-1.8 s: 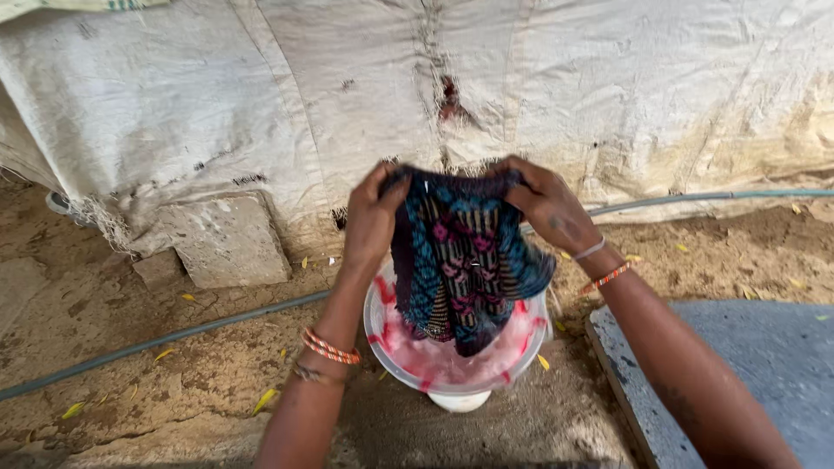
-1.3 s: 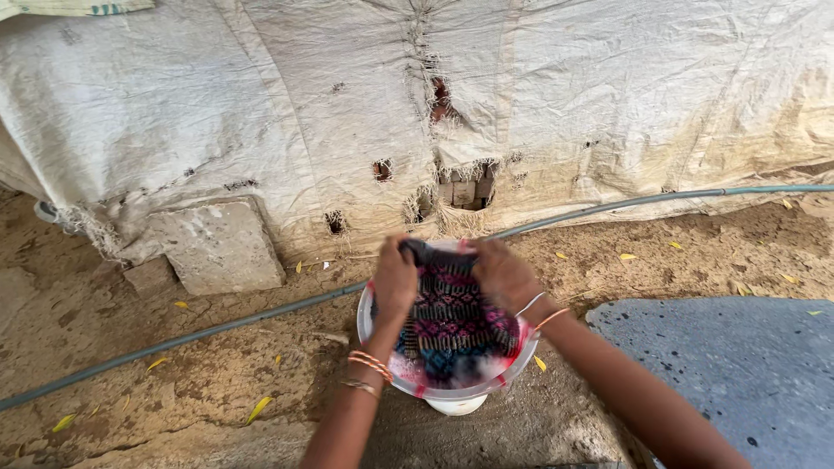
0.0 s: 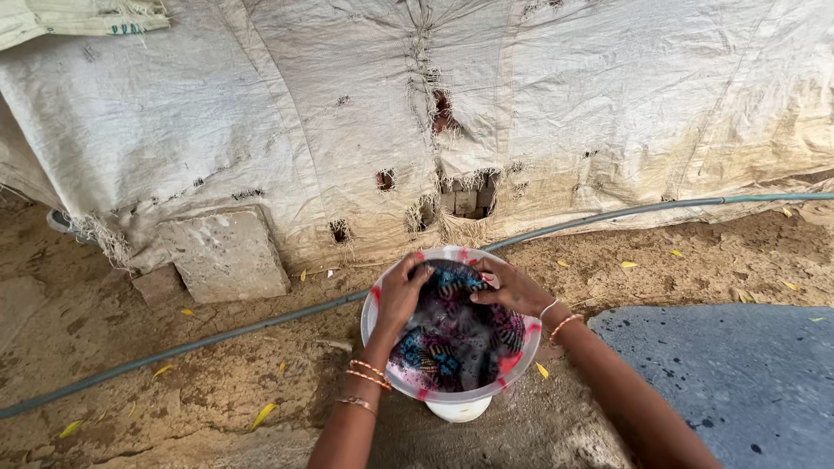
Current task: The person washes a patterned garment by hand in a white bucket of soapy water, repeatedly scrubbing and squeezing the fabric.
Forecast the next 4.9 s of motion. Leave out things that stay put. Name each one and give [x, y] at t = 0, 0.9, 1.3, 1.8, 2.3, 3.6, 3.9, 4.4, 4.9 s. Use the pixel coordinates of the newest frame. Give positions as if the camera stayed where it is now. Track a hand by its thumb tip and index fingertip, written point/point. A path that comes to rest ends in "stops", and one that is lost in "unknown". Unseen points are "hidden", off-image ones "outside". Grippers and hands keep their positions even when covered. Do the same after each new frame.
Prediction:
dark blue and pink patterned garment: [453, 326] [462, 324] [433, 337] [447, 328] [459, 307] [466, 339] [447, 318] [418, 332] [430, 339]
left hand: [429, 271]/[423, 265] [426, 300]/[422, 301] [418, 309]/[428, 300] [427, 313]/[439, 305] [416, 282]/[430, 268] [463, 346]/[446, 336] [407, 297]/[403, 288] [389, 307]/[410, 295] [396, 314]/[418, 303]
right hand: [467, 303]/[471, 272] [525, 266]/[517, 257] [424, 286]/[428, 257] [441, 266]/[442, 244] [471, 224]/[478, 230] [481, 351]/[460, 322] [447, 275]/[443, 259] [409, 322]/[418, 303] [415, 346]/[422, 328]

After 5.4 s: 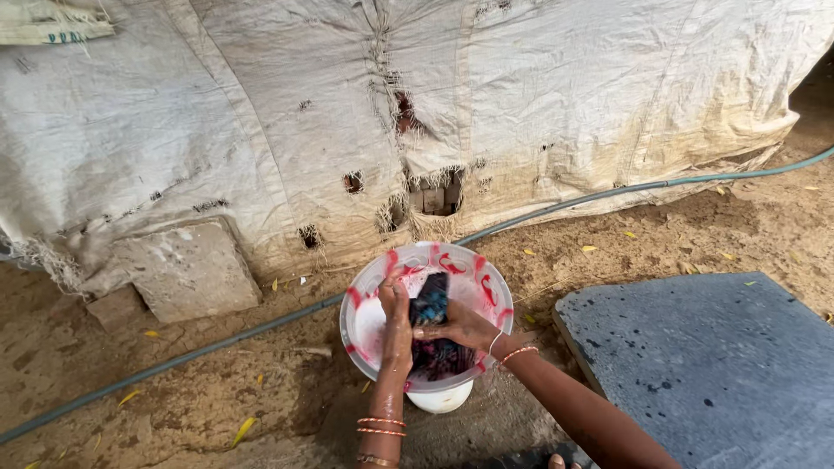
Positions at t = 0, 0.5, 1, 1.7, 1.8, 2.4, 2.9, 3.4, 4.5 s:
dark blue and pink patterned garment: [433, 323] [438, 313] [403, 310] [420, 325] [434, 322] [441, 333] [431, 293] [437, 318] [431, 308]
left hand: [396, 285]/[397, 272] [390, 308]/[380, 282] [390, 311]/[402, 304] [389, 310]/[407, 306] [382, 296]/[361, 300] [426, 309]/[405, 288] [360, 288]/[347, 276] [420, 343]/[400, 303] [386, 302]/[378, 290]
right hand: [416, 336]/[417, 314] [485, 264]/[483, 250] [400, 303]/[409, 280] [419, 306]/[434, 273] [438, 280]/[448, 252] [433, 296]/[428, 272] [454, 227]/[459, 211] [412, 329]/[405, 296] [449, 240]/[428, 223]

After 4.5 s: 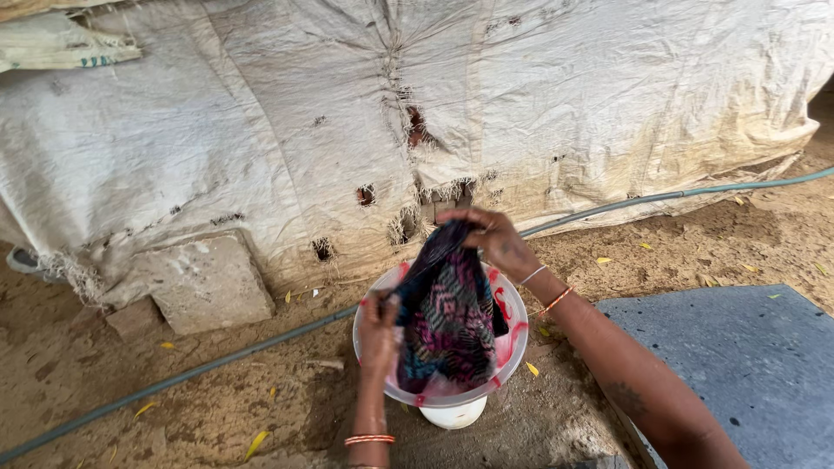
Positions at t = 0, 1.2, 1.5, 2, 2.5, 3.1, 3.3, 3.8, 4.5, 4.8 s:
dark blue and pink patterned garment: [443, 310] [438, 326] [414, 331] [431, 329] [423, 339] [433, 297] [432, 327] [448, 310] [412, 321] [422, 325]
left hand: [397, 304]/[389, 291] [415, 309]/[413, 295] [379, 302]/[398, 294] [401, 321]/[421, 312] [396, 323]/[416, 312] [364, 256]/[360, 258] [388, 290]/[360, 279] [432, 345]/[427, 341] [371, 294]/[359, 282] [353, 300]/[348, 285]
right hand: [462, 241]/[440, 224] [436, 274]/[431, 271] [414, 307]/[415, 303] [409, 287]/[424, 291] [425, 290]/[432, 296] [456, 214]/[463, 214] [443, 283]/[451, 264] [441, 343]/[431, 318] [427, 324]/[440, 303] [448, 295]/[461, 290]

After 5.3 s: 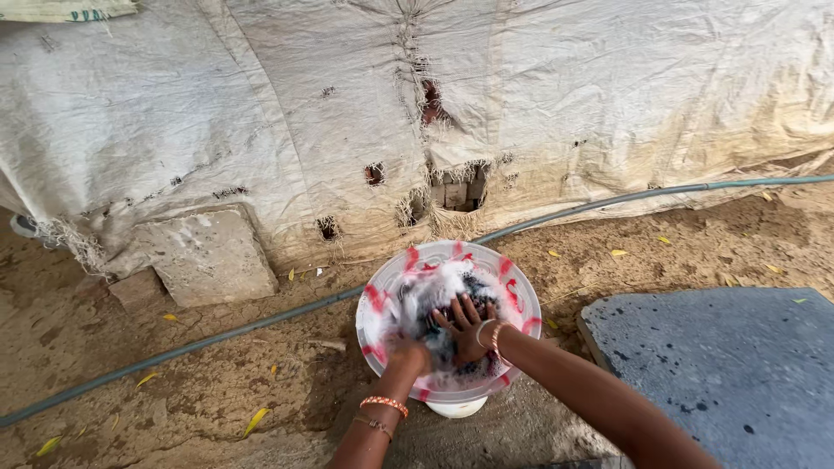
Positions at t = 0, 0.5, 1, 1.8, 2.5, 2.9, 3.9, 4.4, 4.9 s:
dark blue and pink patterned garment: [448, 326] [441, 319] [441, 306] [447, 329] [444, 346] [440, 327] [442, 340] [443, 322] [448, 329]
left hand: [427, 360]/[418, 337] [389, 300]/[388, 296] [392, 302]/[392, 295] [431, 361]/[425, 351] [432, 338]/[418, 323] [440, 333]/[422, 296] [421, 312]/[417, 294] [404, 276]/[405, 259] [419, 329]/[426, 306]
right hand: [451, 363]/[436, 313] [471, 291]/[450, 278] [476, 272]/[448, 265] [461, 365]/[443, 338] [485, 302]/[469, 296] [466, 324]/[448, 284] [473, 339]/[456, 335] [477, 297]/[470, 287] [473, 349]/[457, 329]

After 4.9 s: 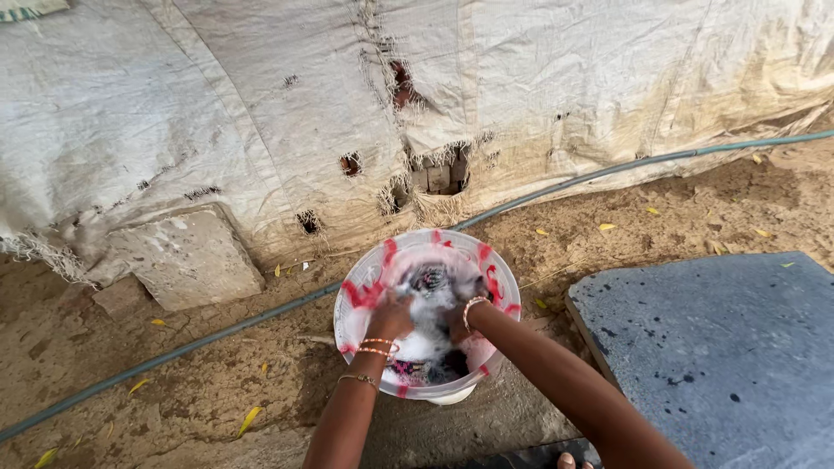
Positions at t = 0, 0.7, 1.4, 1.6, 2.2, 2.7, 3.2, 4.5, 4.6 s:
dark blue and pink patterned garment: [433, 320] [428, 322] [433, 321] [436, 299] [428, 313] [428, 292] [427, 302] [418, 267] [419, 291]
left hand: [403, 322]/[411, 297] [392, 280]/[390, 286] [423, 348]/[411, 326] [404, 308]/[374, 284] [412, 339]/[413, 297] [412, 328]/[411, 324] [416, 317]/[400, 276] [367, 234]/[369, 235] [377, 264]/[379, 260]
right hand: [458, 340]/[442, 320] [452, 299]/[432, 285] [430, 291]/[423, 278] [411, 266]/[421, 238] [425, 335]/[425, 279] [450, 343]/[444, 322] [421, 352]/[427, 296] [443, 215]/[457, 211] [442, 248]/[452, 241]

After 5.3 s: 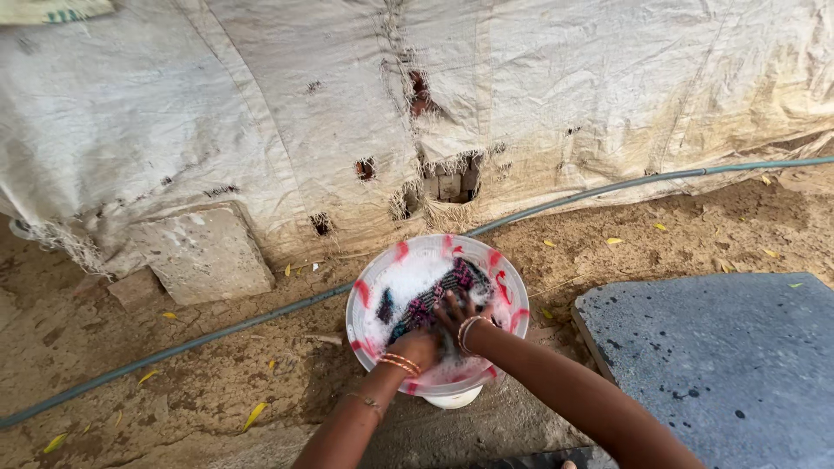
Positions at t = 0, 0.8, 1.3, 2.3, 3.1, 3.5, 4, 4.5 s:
dark blue and pink patterned garment: [433, 305] [432, 222] [419, 198] [432, 317] [429, 306] [433, 329] [435, 329] [444, 333]
left hand: [424, 357]/[427, 353] [341, 148]/[323, 166] [289, 75]/[279, 90] [425, 329]/[426, 286] [422, 299]/[398, 271] [423, 331]/[417, 310] [412, 290]/[393, 262] [436, 333]/[435, 315]
right hand: [455, 348]/[438, 309] [469, 136]/[496, 116] unknown

